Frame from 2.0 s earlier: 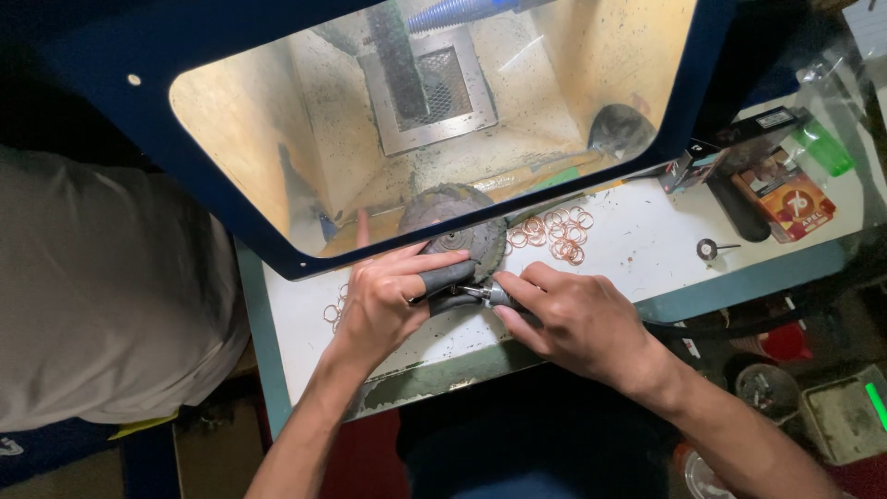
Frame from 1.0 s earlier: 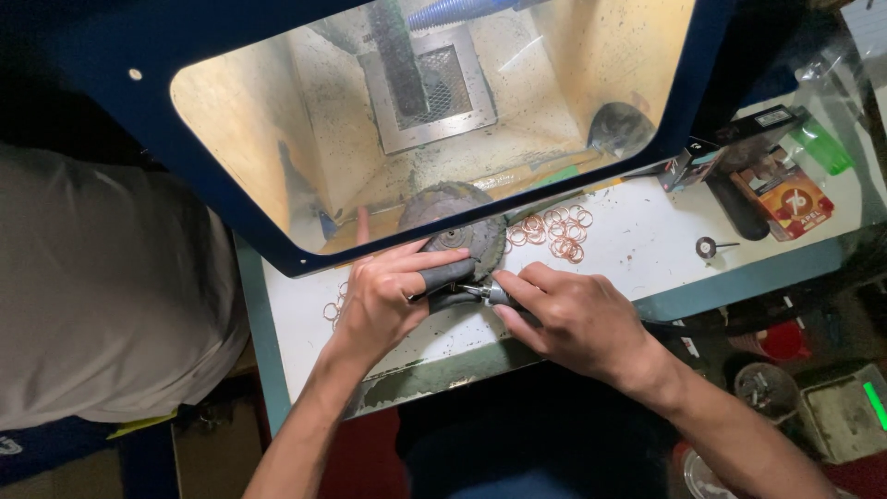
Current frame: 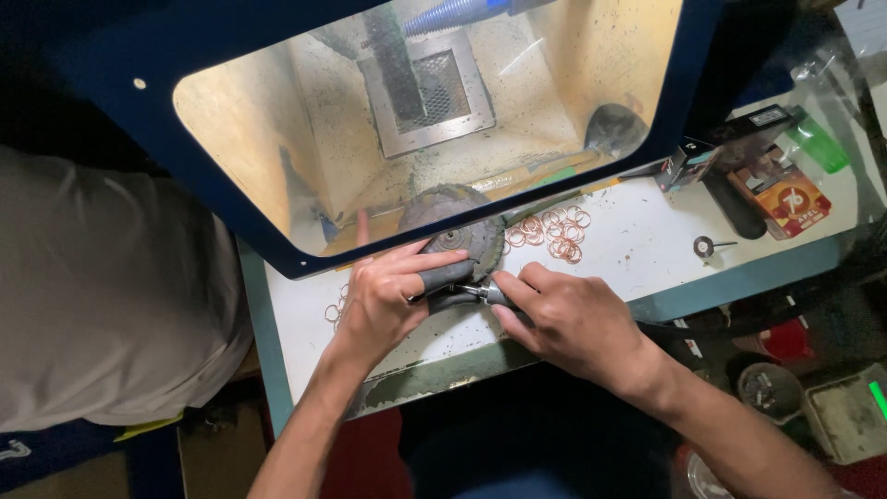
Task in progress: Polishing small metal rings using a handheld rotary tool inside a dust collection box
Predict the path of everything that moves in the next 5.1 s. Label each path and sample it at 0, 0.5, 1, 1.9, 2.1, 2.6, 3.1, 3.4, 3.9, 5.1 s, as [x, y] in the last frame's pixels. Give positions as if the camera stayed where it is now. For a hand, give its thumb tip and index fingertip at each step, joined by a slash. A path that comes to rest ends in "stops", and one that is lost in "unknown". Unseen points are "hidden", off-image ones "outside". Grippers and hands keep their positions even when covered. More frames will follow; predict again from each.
handheld rotary tool: [506, 297] [504, 296] [570, 291] [555, 239] [553, 240] [480, 265] [478, 243] [470, 265] [468, 264] [550, 248]
left hand: [459, 293]/[459, 282] [465, 299]/[462, 283] [459, 288]/[461, 279] [309, 335]/[336, 327] [310, 339]/[275, 397] [391, 381]/[396, 340] [407, 386]/[414, 353] [408, 391]/[415, 366] [446, 307]/[435, 309] [453, 295]/[446, 302]
right hand: [499, 311]/[498, 282] [498, 311]/[505, 285] [553, 305]/[559, 270] [548, 261]/[553, 212] [555, 258]/[550, 212] [465, 288]/[468, 274] [458, 257]/[468, 232] [462, 284]/[463, 240] [459, 291]/[457, 252] [536, 253]/[543, 230]

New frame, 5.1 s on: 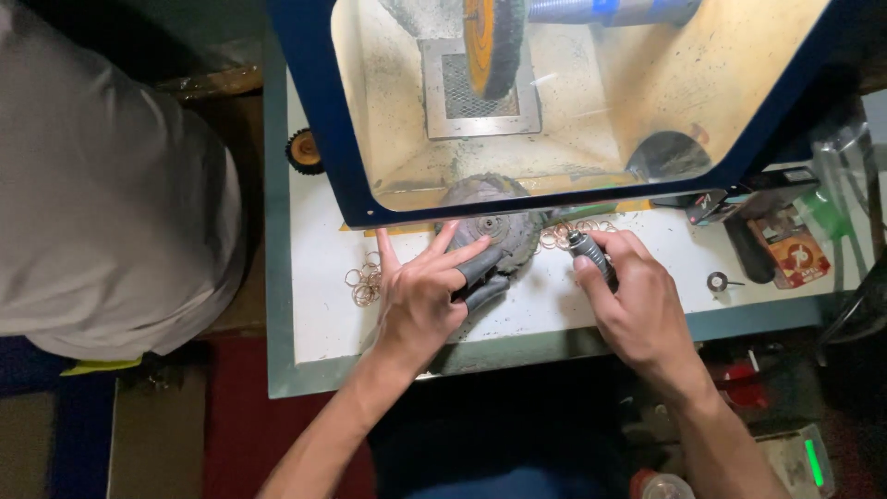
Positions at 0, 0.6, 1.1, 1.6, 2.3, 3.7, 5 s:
handheld rotary tool: [592, 255] [599, 247] [596, 241] [569, 300] [532, 295] stops
left hand: [487, 283]/[477, 289] [489, 289]/[482, 283] [487, 289]/[486, 278] [491, 288]/[491, 272] stops
right hand: [580, 257]/[585, 237] [588, 249]/[602, 231] [586, 246]/[599, 225] [549, 308]/[559, 279] [523, 307]/[529, 284] stops

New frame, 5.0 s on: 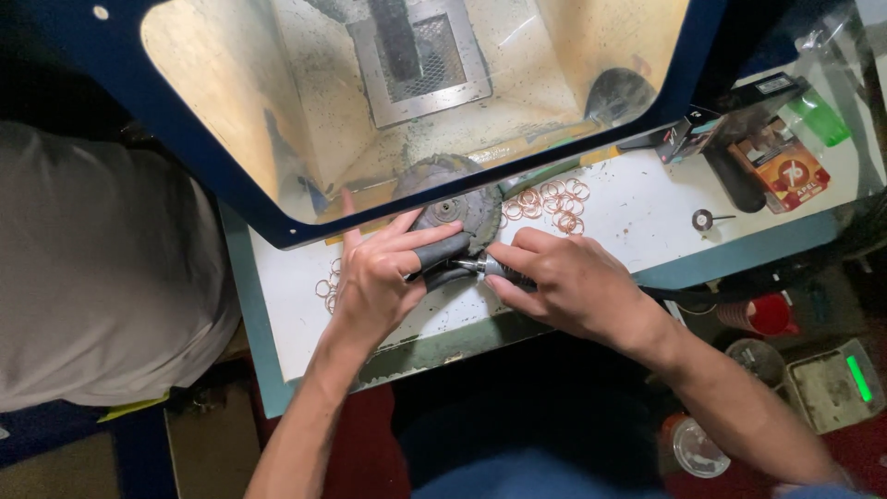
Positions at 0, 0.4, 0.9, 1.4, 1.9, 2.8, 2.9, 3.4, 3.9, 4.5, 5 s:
handheld rotary tool: [503, 270] [500, 268] [501, 269] [504, 267] [504, 269] [504, 269] [503, 268] [503, 272] [576, 270] [587, 230] [565, 219]
small copper ring: [456, 263] [455, 261] [456, 262] [454, 261] [452, 263] [453, 262] [452, 261] [454, 264] [424, 271] [388, 279] hidden
left hand: [458, 270]/[456, 261] [458, 269]/[456, 260] [458, 271]/[458, 259] [458, 271]/[456, 259] [457, 273]/[455, 261] [458, 272]/[454, 261] [457, 272]/[455, 260] [460, 270]/[458, 260] [454, 262]/[457, 259] [400, 296]/[387, 282] [315, 336]/[294, 390]
right hand: [493, 283]/[491, 259] [492, 281]/[494, 255] [493, 281]/[493, 257] [491, 280]/[486, 252] [494, 284]/[485, 256] [493, 282]/[490, 255] [493, 283]/[490, 254] [492, 283]/[493, 257] [563, 288]/[564, 247] [589, 259]/[576, 190] [560, 236]/[562, 176]

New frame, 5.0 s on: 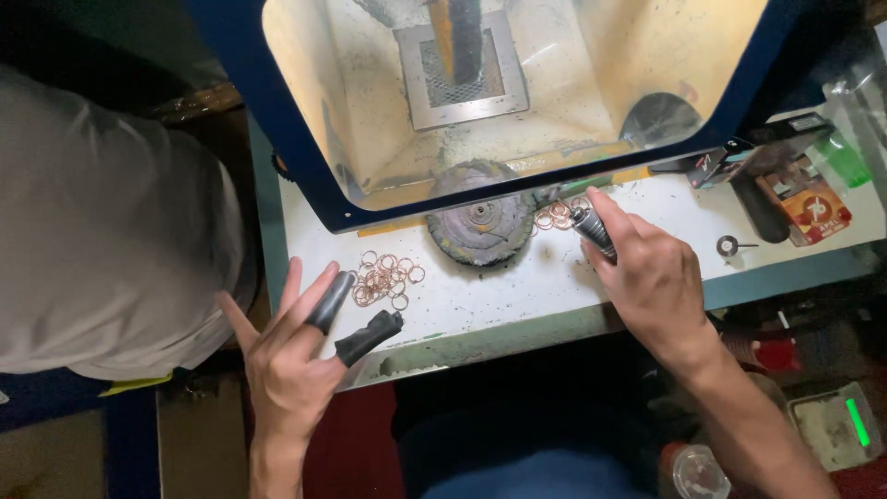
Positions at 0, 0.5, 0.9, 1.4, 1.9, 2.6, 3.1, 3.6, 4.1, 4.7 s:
handheld rotary tool: [595, 231] [594, 235] [578, 241] [577, 247] [521, 252] [525, 256] [515, 278] [518, 293] [510, 256] [490, 249]
small copper ring: hidden [551, 248] [551, 248] hidden hidden [480, 300] [476, 298] [472, 296] hidden hidden
left hand: [344, 323]/[321, 373] [392, 333]/[382, 310] [417, 356]/[434, 335] [441, 430]/[452, 398] [470, 339]/[473, 312] [472, 310]/[476, 304] [463, 322]/[471, 312] [456, 314]/[454, 329] [454, 320]/[448, 308] [458, 284]/[454, 290]
right hand: [586, 248]/[596, 190] [584, 246]/[591, 204] [563, 255]/[565, 214] [556, 262]/[553, 223] [509, 283]/[503, 243] [499, 284]/[499, 243] [493, 284]/[498, 258] [502, 300]/[503, 272] [486, 271]/[493, 249] [477, 270]/[475, 230]

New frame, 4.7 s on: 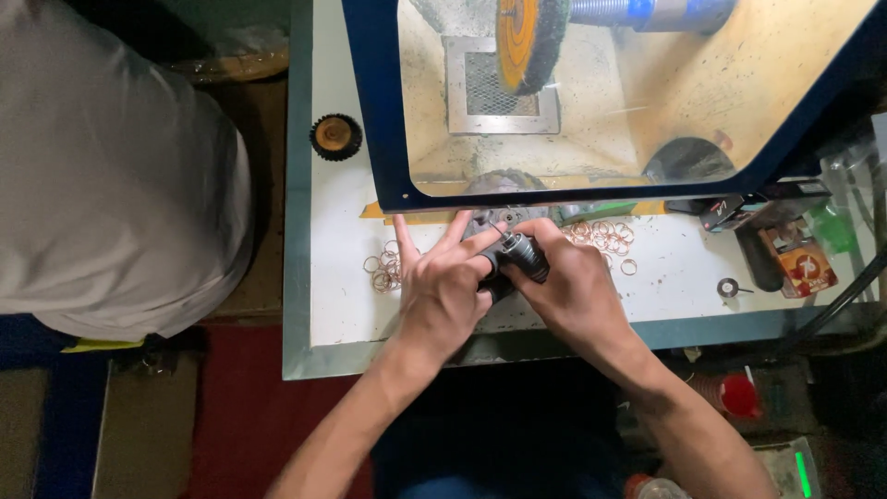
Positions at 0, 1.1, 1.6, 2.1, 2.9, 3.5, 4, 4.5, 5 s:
handheld rotary tool: [525, 255] [624, 264] [612, 246] [614, 243] [630, 236] [563, 292] [553, 290] stops
left hand: [490, 284]/[488, 289] [486, 279]/[497, 278] [500, 280]/[495, 279] [495, 280]/[503, 268] [499, 282]/[500, 269] [504, 280]/[508, 268] [508, 281]/[513, 268] [508, 283]/[511, 273] [518, 281]/[521, 267]
right hand: [510, 273]/[514, 235] [616, 266]/[634, 256] [604, 248]/[616, 235] [606, 246]/[620, 231] [622, 235]/[632, 217] [552, 304]/[555, 273] [546, 301]/[549, 276] [548, 303]/[545, 274] [548, 301]/[543, 270]

